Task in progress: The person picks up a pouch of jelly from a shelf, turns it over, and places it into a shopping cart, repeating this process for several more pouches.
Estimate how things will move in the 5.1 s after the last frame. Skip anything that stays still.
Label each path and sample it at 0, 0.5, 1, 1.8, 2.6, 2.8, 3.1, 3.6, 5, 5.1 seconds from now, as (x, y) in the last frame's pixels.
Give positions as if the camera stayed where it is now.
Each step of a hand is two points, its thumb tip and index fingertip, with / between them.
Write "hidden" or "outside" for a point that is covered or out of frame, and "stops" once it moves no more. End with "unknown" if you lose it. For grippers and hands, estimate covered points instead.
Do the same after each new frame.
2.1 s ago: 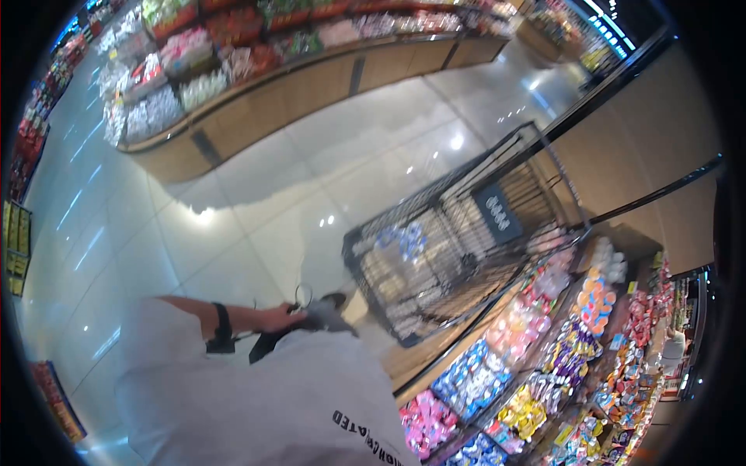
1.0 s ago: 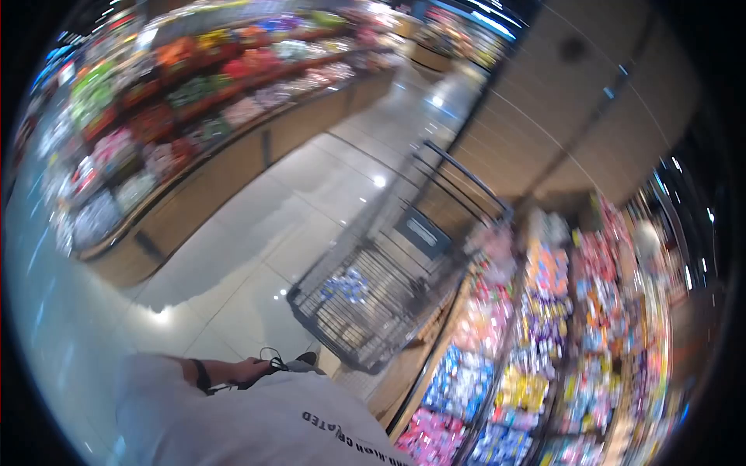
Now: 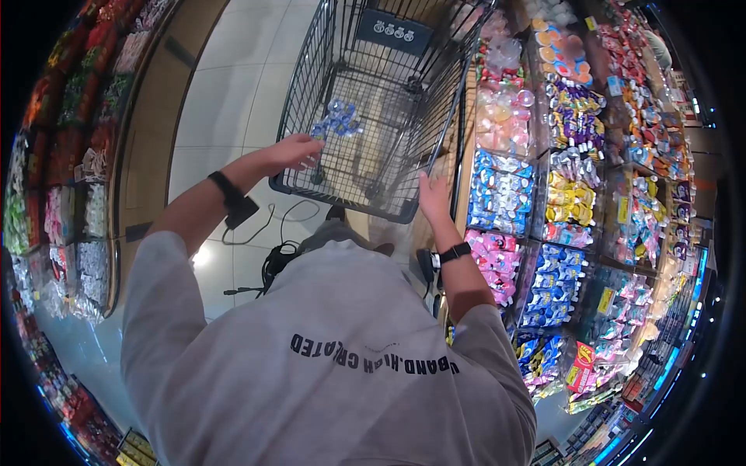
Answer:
blue jelly pouch: hidden hidden hidden (324, 159) (395, 151) (416, 153) (433, 178) (517, 287) (546, 320) (546, 320)
left hand: (323, 143)/(320, 150) (358, 139)/(348, 143) (326, 123)/(327, 117) (318, 153)/(314, 146) (383, 151)/(374, 149) (401, 154)/(391, 151) (417, 185)/(409, 178) (490, 291)/(501, 273) (400, 195)/(394, 189) (399, 195)/(394, 189)
right hand: (425, 174)/(440, 175) (416, 177)/(428, 179) (415, 176)/(430, 174) (426, 184)/(436, 173) (433, 179)/(441, 170) (433, 180)/(439, 170) (453, 198)/(453, 196) (510, 289)/(511, 284) (536, 313)/(534, 326) (536, 313)/(533, 327)

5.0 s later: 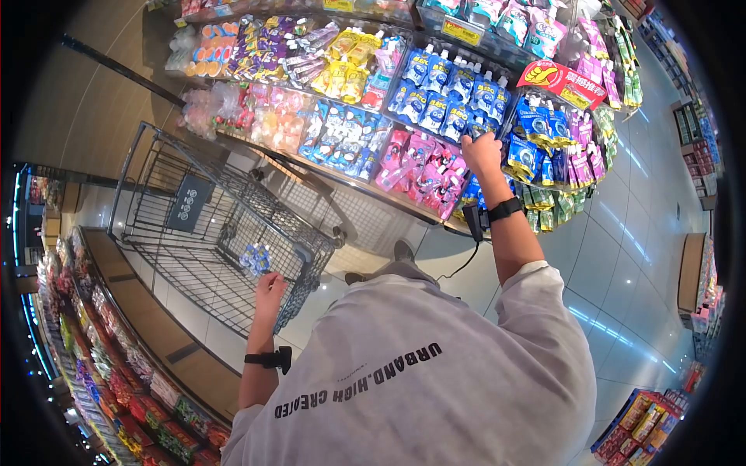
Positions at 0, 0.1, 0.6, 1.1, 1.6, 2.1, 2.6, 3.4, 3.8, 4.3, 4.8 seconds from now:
blue jelly pouch: (478, 127) (478, 127) (478, 125) (476, 127) (481, 115) (484, 111) (480, 132) stops
left hand: (279, 277)/(279, 275) (279, 277)/(279, 276) (279, 282)/(279, 279) (283, 284)/(284, 282) (281, 291)/(283, 289) (275, 292)/(277, 290) (267, 280)/(270, 280) (253, 252)/(252, 255) (261, 253)/(260, 250) (266, 261)/(264, 260) (264, 261)/(265, 258)
right hand: (466, 139)/(490, 140) (466, 139)/(490, 141) (466, 135)/(489, 132) (440, 138)/(472, 121) (443, 118)/(478, 102) (444, 118)/(477, 100) (297, 217)/(306, 186) (277, 233)/(288, 235) (281, 229)/(287, 227) stops

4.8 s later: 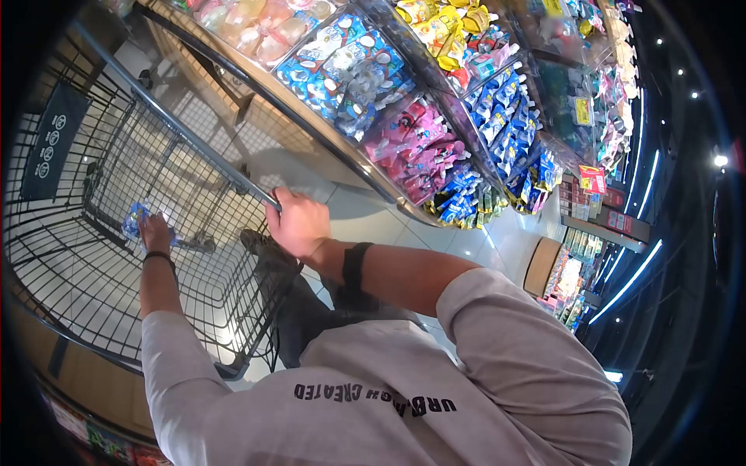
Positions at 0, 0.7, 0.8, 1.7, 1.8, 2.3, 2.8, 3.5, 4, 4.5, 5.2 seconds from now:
blue jelly pouch: (159, 226) (192, 218) (196, 228) (379, 247) (384, 247) (402, 244) (421, 234) (487, 101) (495, 81) (501, 83) (508, 92)
left hand: (161, 226)/(161, 221) (189, 221)/(181, 219) (189, 236)/(187, 227) (432, 299)/(433, 275) (436, 298)/(438, 276) (455, 272)/(443, 269) (475, 253)/(460, 253) (444, 260)/(431, 242) (407, 283)/(399, 267) (395, 298)/(386, 281) (360, 304)/(352, 286)
right hand: (270, 204)/(277, 201) (274, 211)/(284, 206) (276, 216)/(285, 206) (432, 312)/(423, 278) (438, 309)/(428, 278) (455, 304)/(451, 274) (475, 306)/(509, 259) (523, 144)/(539, 136) (524, 103)/(533, 108) (523, 101)/(542, 114) (510, 104)/(538, 106)

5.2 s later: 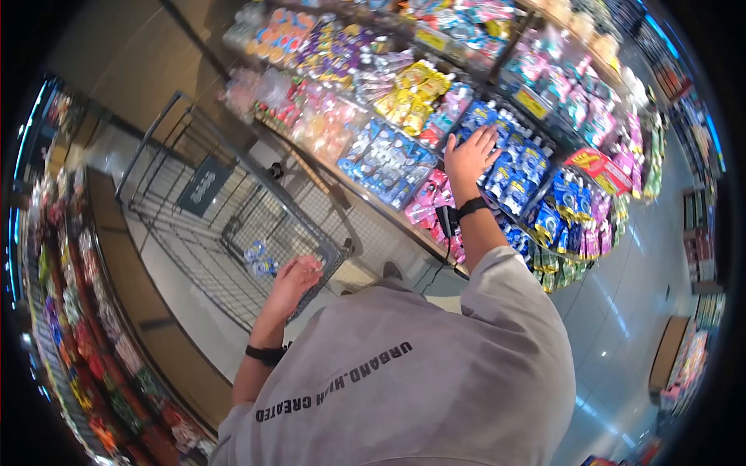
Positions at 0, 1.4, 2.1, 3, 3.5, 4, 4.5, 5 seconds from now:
blue jelly pouch: hidden hidden (265, 267) (274, 247) (265, 236) (280, 247) (360, 221) (481, 129)
left hand: (304, 260)/(313, 258) (273, 267)/(273, 268) (262, 267)/(261, 262) (271, 246)/(269, 245) (260, 234)/(263, 233) (285, 249)/(281, 246) (352, 253)/(347, 225) (328, 260)/(327, 249)
right hand: (451, 137)/(483, 127) (304, 228)/(312, 226) (306, 228)/(311, 225) (304, 224)/(311, 222) (304, 225)/(309, 222) (303, 254)/(313, 249) (365, 228)/(360, 232) (481, 124)/(479, 137)

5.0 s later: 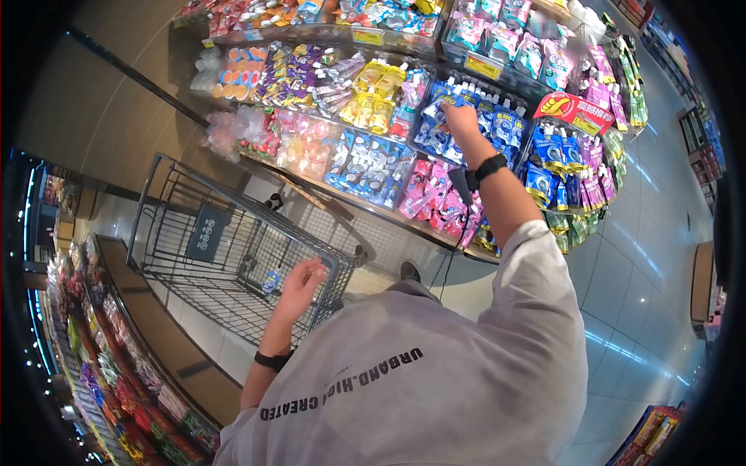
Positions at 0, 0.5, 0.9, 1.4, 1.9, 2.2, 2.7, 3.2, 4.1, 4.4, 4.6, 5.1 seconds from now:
blue jelly pouch: (272, 281) (272, 281) (272, 281) (272, 281) (272, 281) (272, 281) (272, 281) (272, 281) (270, 283) (281, 271) (278, 262) (267, 271)
left hand: (322, 272)/(321, 262) (313, 282)/(312, 275) (316, 285)/(314, 277) (320, 286)/(318, 278) (315, 294)/(306, 288) (329, 315)/(315, 305) (276, 266)/(279, 271) (268, 277)/(269, 275) (270, 281)/(269, 283) (286, 275)/(278, 272) (284, 266)/(283, 261) (271, 271)/(268, 265)
right hand: (440, 104)/(443, 116) (441, 94)/(448, 98) (433, 103)/(449, 94) (442, 109)/(446, 93) (327, 209)/(327, 183) (297, 259)/(306, 243) (308, 256)/(310, 245) (308, 257)/(308, 244) (304, 256)/(306, 244) (305, 256)/(308, 245) (306, 258)/(309, 248) (314, 258)/(317, 246)

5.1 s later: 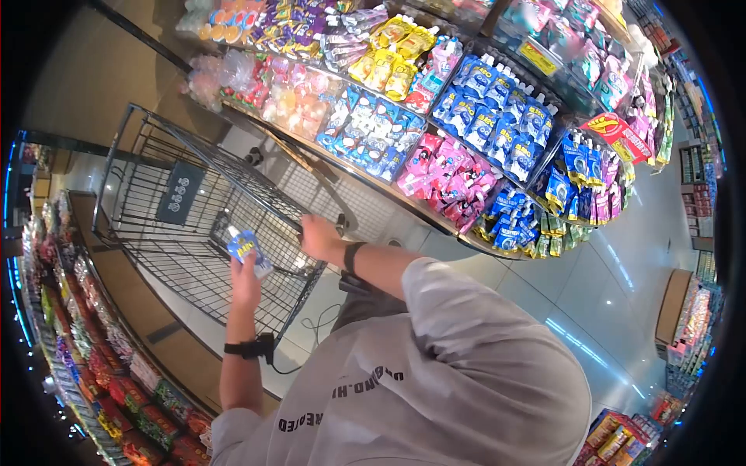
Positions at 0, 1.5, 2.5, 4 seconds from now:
blue jelly pouch: (247, 250) (411, 205) (443, 172) (455, 105)
left hand: (252, 251)/(247, 242) (417, 235)/(417, 232) (433, 203)/(422, 193) (393, 215)/(392, 210)
right hand: (300, 235)/(305, 221) (421, 224)/(424, 206) (448, 182)/(440, 170) (448, 109)/(464, 107)

